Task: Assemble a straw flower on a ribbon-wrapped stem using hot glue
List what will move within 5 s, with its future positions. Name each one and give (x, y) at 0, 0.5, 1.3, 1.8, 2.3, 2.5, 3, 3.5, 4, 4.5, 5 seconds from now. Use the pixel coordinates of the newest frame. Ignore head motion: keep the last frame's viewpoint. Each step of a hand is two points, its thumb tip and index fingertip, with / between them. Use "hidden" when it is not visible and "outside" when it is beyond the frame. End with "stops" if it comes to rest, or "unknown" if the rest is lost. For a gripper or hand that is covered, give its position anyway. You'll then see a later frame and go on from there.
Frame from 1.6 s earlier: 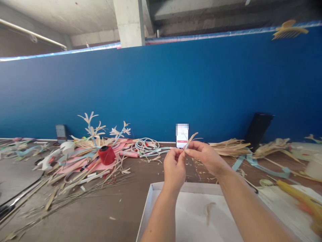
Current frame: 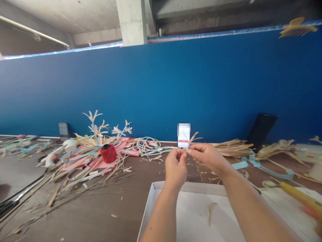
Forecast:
straw flower on wire stem: (188, 145) (188, 145) (195, 147) (194, 147) (193, 146) (192, 145) (190, 144) (187, 144) (183, 143) stops
light blue ribbon strip: (191, 154) (193, 154) (207, 164) (206, 163) (209, 167) (209, 167) (206, 167) (204, 166) (190, 151) (190, 152) (188, 151)
left hand: (187, 152)/(187, 155) (187, 152)/(187, 155) (193, 155)/(192, 161) (192, 155)/(192, 160) (191, 152)/(190, 157) (191, 152)/(189, 156) (188, 151)/(187, 155) (187, 151)/(186, 153) (184, 151)/(183, 153) (180, 151)/(181, 152) (181, 151)/(181, 152)
right hand: (189, 150)/(189, 156) (191, 144)/(185, 152) (195, 157)/(193, 155) (195, 153)/(194, 156) (192, 150)/(190, 152) (192, 149)/(190, 152) (190, 149)/(190, 152) (189, 149)/(188, 152) (186, 149)/(185, 152) stops

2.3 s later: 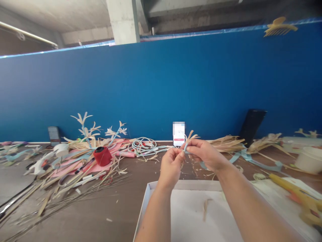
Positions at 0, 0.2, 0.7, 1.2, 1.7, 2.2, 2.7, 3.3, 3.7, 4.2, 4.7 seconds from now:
straw flower on wire stem: (186, 144) (186, 143) (183, 142) (181, 142) (177, 142) (175, 142) (175, 142) (181, 141) stops
light blue ribbon strip: (202, 164) (202, 164) (199, 164) (197, 164) (184, 149) (184, 151) (182, 149) (196, 164) stops
left hand: (184, 151)/(183, 155) (184, 150)/(183, 154) (182, 149)/(181, 153) (180, 150)/(180, 152) (178, 149)/(177, 151) (174, 150)/(175, 151) (174, 150)/(175, 151) (178, 149)/(180, 149) (180, 149)/(184, 152) stops
right hand: (186, 148)/(184, 150) (186, 147)/(184, 150) (184, 148)/(184, 150) (182, 147)/(182, 150) (180, 147)/(179, 150) (178, 149)/(177, 151) (177, 148)/(177, 151) (181, 143)/(181, 148) (182, 144)/(181, 150) stops

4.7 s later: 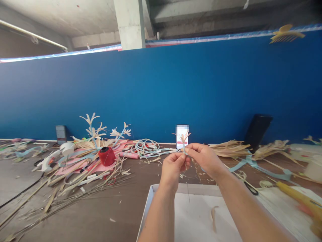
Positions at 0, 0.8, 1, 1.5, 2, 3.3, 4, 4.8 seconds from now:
light blue ribbon strip: (202, 169) (191, 151) (192, 151) (194, 150) (193, 151) (188, 151) (190, 151) (191, 151)

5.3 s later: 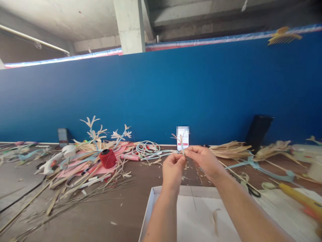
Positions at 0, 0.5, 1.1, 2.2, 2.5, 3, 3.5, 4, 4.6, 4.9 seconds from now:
straw flower on wire stem: (182, 147) (180, 147) (180, 147) (179, 147) (178, 147) (183, 145) (185, 148) (189, 150) (194, 150) (193, 152)
light blue ribbon strip: (190, 153) (189, 153) (189, 153) (189, 155) (189, 156) (192, 152) (205, 174) (204, 175) (205, 177) (205, 178)
left hand: (184, 156)/(185, 158) (184, 155)/(183, 158) (183, 156)/(183, 158) (181, 157)/(182, 158) (179, 156)/(181, 159) (185, 155)/(185, 156) (186, 157)/(187, 159) (181, 156)/(182, 158) (190, 155)/(194, 160) (191, 158)/(194, 162)
right hand: (185, 150)/(183, 154) (183, 151)/(182, 154) (184, 152)/(180, 152) (184, 154)/(182, 155) (181, 154)/(180, 155) (185, 150)/(184, 153) (186, 153)/(185, 158) (190, 152)/(188, 155) (196, 152)/(193, 155) (194, 154)/(192, 159)

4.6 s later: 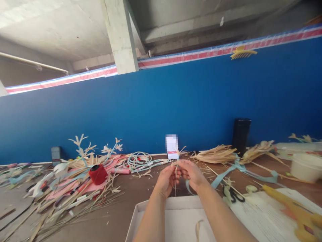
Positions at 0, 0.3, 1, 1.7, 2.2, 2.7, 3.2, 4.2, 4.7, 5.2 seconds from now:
straw flower on wire stem: (178, 159) (177, 161) (174, 159) (174, 159) (176, 159) (176, 158) (174, 157) (170, 155) (170, 156) (173, 155)
light blue ribbon strip: (188, 185) (188, 187) (189, 188) (189, 187) (191, 187) (192, 188) (190, 185) (179, 164) (177, 162) (183, 168)
left hand: (174, 164)/(179, 168) (175, 166)/(179, 170) (174, 167)/(175, 172) (175, 167)/(176, 171) (176, 167)/(177, 170) (175, 167)/(176, 168) (174, 163)/(175, 159) (171, 163)/(172, 158) (170, 163)/(171, 159) (172, 162)/(175, 159)
right hand: (178, 161)/(178, 164) (177, 163)/(177, 168) (175, 164)/(174, 168) (174, 163)/(175, 167) (176, 162)/(176, 165) (176, 163)/(175, 165) (174, 160)/(173, 164) (174, 164)/(169, 160) (174, 162)/(172, 163) (176, 155)/(172, 155)

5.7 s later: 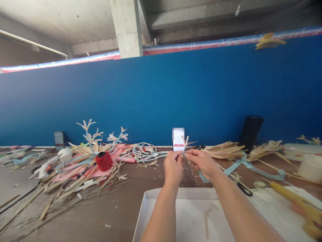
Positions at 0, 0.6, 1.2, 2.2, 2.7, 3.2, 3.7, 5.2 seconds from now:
light blue ribbon strip: (202, 175) (190, 157) (200, 174) (199, 175) (191, 156) (189, 155) (188, 156) (199, 174)
left hand: (183, 154)/(186, 152) (179, 155)/(183, 153) (182, 152)/(184, 152) (183, 154)/(184, 157) (182, 155)/(185, 158) (181, 156)/(184, 158) (181, 157)/(184, 160) (185, 154)/(187, 157)

